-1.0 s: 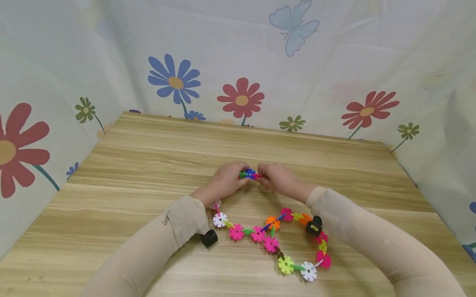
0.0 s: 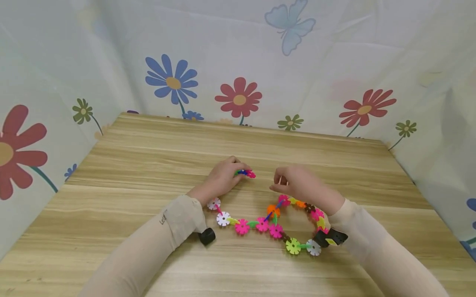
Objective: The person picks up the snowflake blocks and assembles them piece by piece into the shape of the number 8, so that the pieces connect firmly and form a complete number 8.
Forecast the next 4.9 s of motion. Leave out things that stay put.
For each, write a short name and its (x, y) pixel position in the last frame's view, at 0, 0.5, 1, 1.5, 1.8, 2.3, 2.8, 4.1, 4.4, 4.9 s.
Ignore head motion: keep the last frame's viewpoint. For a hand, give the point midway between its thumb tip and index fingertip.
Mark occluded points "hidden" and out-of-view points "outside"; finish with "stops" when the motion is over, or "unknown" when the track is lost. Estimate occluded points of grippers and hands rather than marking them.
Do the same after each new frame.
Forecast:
colorful snowflake block chain: (268, 221) (268, 220) (268, 218) (272, 209) (273, 204) (272, 198) (269, 196) (265, 196) stops
left hand: (244, 173) (244, 173) (244, 174) (245, 175) (246, 176) (248, 182) (246, 187) (249, 196) stops
right hand: (269, 188) (273, 198) (271, 200) (270, 192) (269, 185) (264, 181) (261, 182) (258, 194) stops

